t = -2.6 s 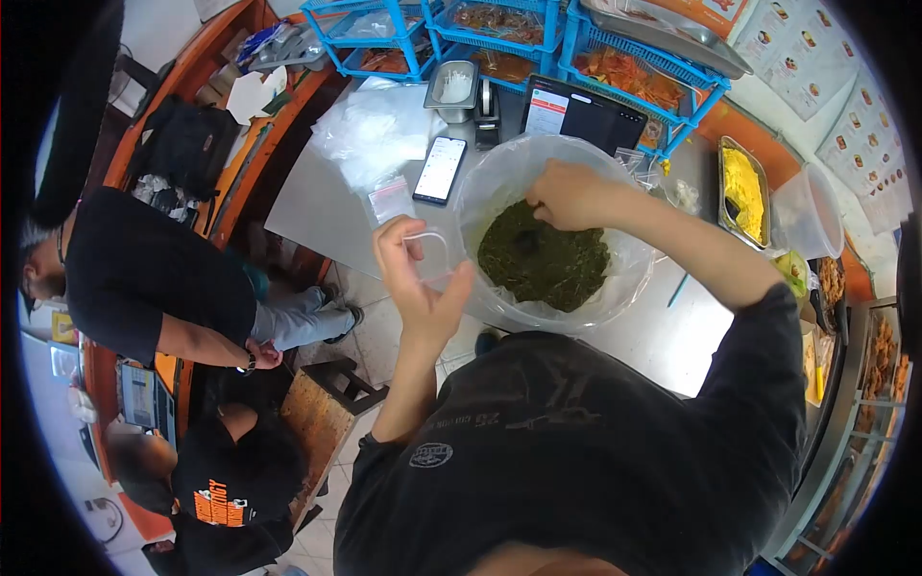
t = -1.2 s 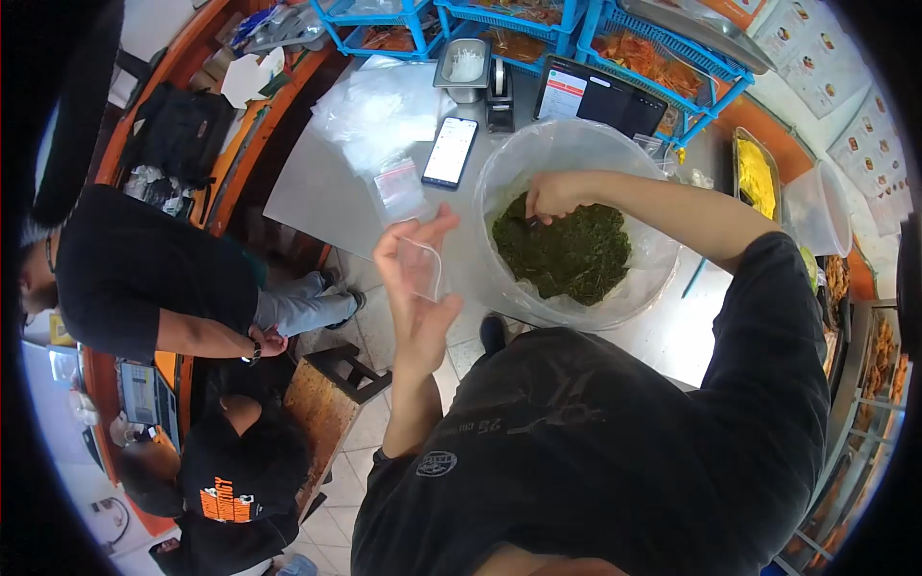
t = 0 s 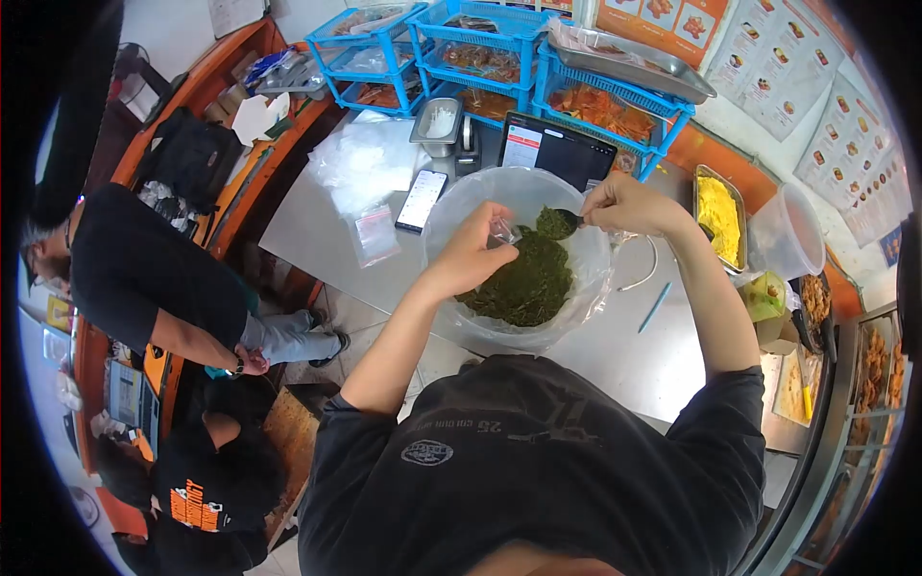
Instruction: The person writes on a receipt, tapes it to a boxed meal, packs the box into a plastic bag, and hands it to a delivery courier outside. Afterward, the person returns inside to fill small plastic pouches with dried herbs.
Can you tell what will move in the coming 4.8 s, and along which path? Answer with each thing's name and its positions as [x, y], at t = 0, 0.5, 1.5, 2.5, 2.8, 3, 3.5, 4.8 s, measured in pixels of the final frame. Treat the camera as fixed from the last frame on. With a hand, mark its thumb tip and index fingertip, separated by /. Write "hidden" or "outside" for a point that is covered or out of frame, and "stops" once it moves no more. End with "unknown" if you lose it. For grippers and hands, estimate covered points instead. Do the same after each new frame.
black long-handled spoon: [573, 219] [539, 223] [464, 222] stops
small clear zip pouch: [500, 236] [504, 251] [506, 255] [460, 230] [549, 239] hidden hidden hidden
left hand: [510, 251]/[510, 214] [527, 248]/[524, 214] [497, 246]/[492, 214] [429, 210]/[431, 205] [409, 182]/[407, 173] [376, 225]/[370, 221] [425, 210]/[398, 185] [440, 219]/[403, 187]
right hand: [592, 221]/[584, 222] [559, 231]/[559, 226] [537, 249]/[533, 242] [573, 249]/[576, 240] [572, 224]/[573, 228] [614, 189]/[620, 184] [597, 235]/[600, 232] [588, 240]/[603, 229]

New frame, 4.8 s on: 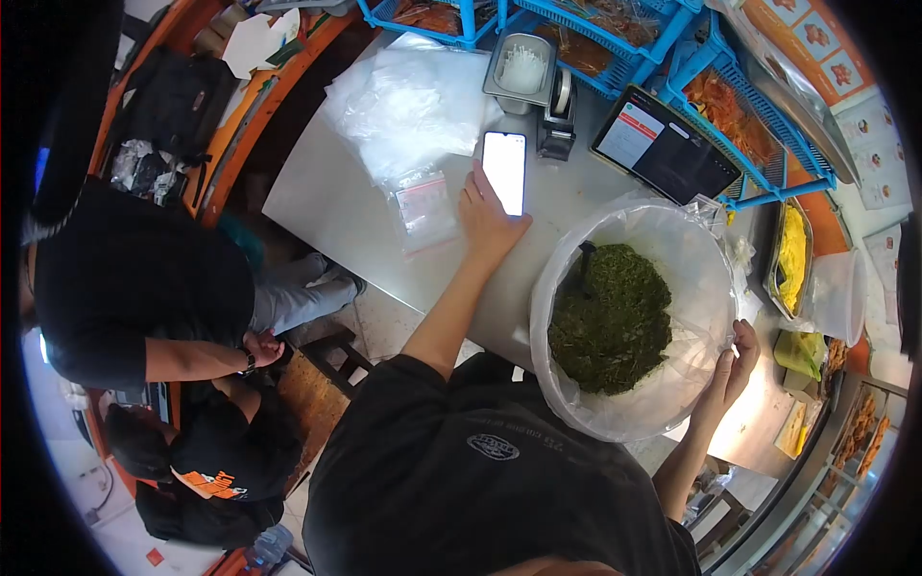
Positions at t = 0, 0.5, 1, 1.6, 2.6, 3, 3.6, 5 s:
small clear zip pouch: hidden hidden [424, 197] [638, 414] [684, 335] [685, 337] [647, 374] [573, 315]
left hand: [521, 213]/[474, 163] [518, 207]/[494, 182] [427, 204]/[424, 191] [641, 387]/[650, 381] [524, 189]/[504, 157] [541, 186]/[529, 168] [627, 411]/[623, 401] [580, 324]/[564, 276]
right hand: [730, 350]/[739, 325] [734, 350]/[735, 322] [734, 349]/[733, 326] [652, 418]/[666, 378] [703, 367]/[702, 377] [699, 376]/[700, 383] [626, 404]/[641, 413] [657, 455]/[667, 406]

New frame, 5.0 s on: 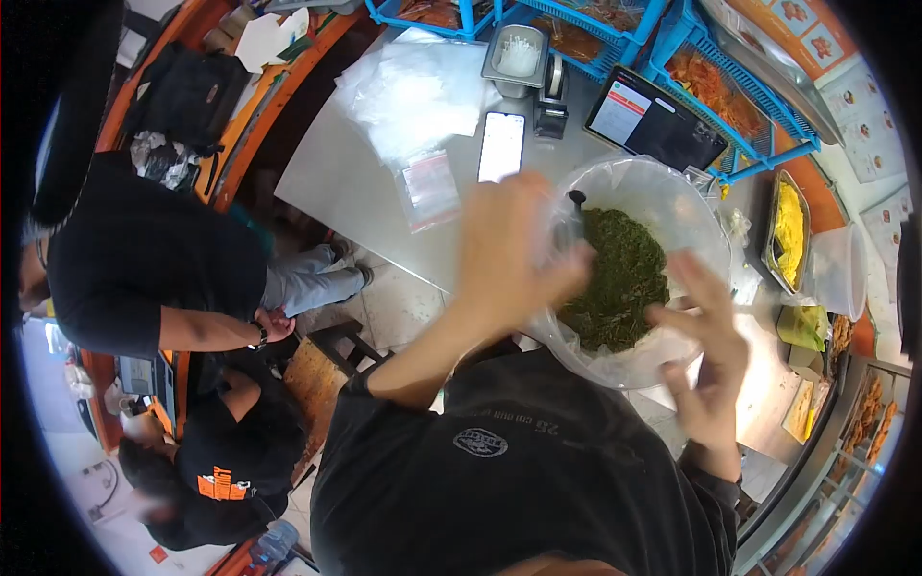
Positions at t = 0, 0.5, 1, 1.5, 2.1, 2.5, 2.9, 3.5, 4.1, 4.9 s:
black long-handled spoon: [578, 210] [578, 210] [578, 210] [646, 216] [602, 254] [572, 279] [664, 250] [677, 263] [653, 266] [625, 269]
small clear zip pouch: [562, 238] [512, 236] [472, 236] [442, 237] [540, 363] [485, 320] [602, 261] [647, 281] [637, 278] [654, 277]
left hand: [571, 249]/[550, 199] [508, 184]/[502, 157] [492, 168]/[481, 133] [459, 262]/[440, 208] [532, 403]/[573, 332] [470, 394]/[515, 288] [615, 292]/[616, 223] [663, 299]/[664, 243] [643, 305]/[636, 237] [475, 190]/[454, 158]
right hand: [656, 363]/[660, 316] [700, 272]/[698, 257] [600, 289]/[592, 273] [603, 258]/[604, 261] [585, 259]/[573, 251] [592, 275]/[578, 273] [702, 257]/[683, 253] [715, 313]/[715, 293] [680, 315]/[673, 296] [690, 303]/[690, 297]

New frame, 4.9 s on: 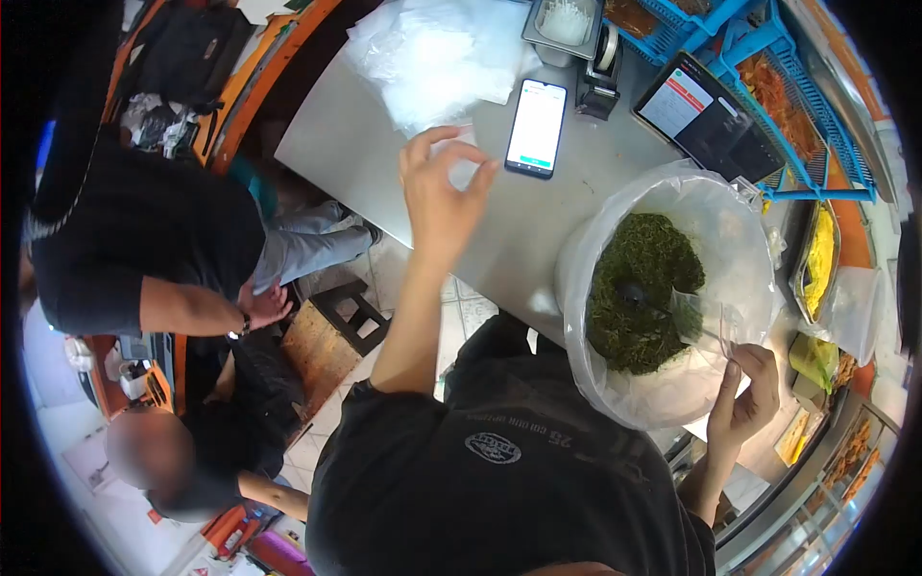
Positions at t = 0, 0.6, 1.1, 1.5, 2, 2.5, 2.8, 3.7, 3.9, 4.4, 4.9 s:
small clear zip pouch: [703, 323] [696, 313] [694, 314] [685, 319] [671, 361] [689, 387] [687, 393] [784, 401] [805, 369] [769, 283] hidden
small clear zip pouch: hidden hidden hidden hidden hidden hidden hidden hidden [448, 147] [445, 133] [668, 383]
left hand: [510, 182]/[487, 140] [506, 140]/[524, 126] [504, 110]/[525, 96] [513, 151]/[513, 134] [666, 359]/[683, 334] [678, 379]/[697, 364] [676, 385]/[701, 368] [462, 139]/[455, 134] [462, 161]/[455, 152] [419, 131]/[428, 134] [681, 394]/[679, 378]
right hand: [734, 361]/[735, 355] [726, 350]/[725, 347] [722, 348]/[724, 344] [711, 354]/[713, 348] [693, 382]/[707, 384] [693, 379]/[704, 372] [690, 382]/[702, 375] [788, 405]/[788, 401] [810, 372]/[809, 368] [789, 305]/[785, 301] [811, 364]/[817, 339]

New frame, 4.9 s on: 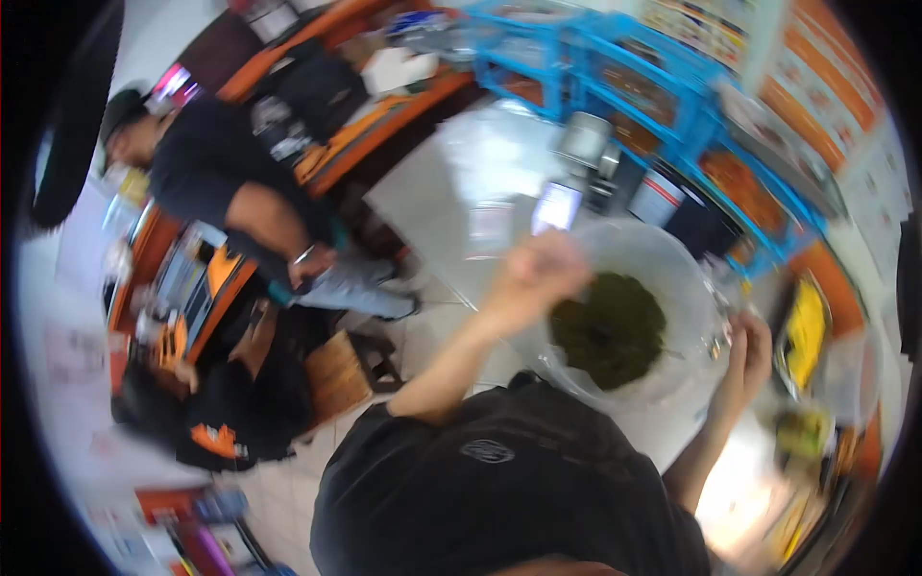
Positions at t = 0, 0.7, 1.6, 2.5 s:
small clear zip pouch: [569, 266] [599, 363] [357, 534] [362, 548]
left hand: [581, 278]/[576, 265] [595, 372]/[589, 360] [338, 535]/[350, 527] [371, 569]/[353, 537]
right hand: [739, 331]/[743, 314] [631, 366]/[627, 362] [359, 524]/[361, 526] [370, 552]/[381, 558]

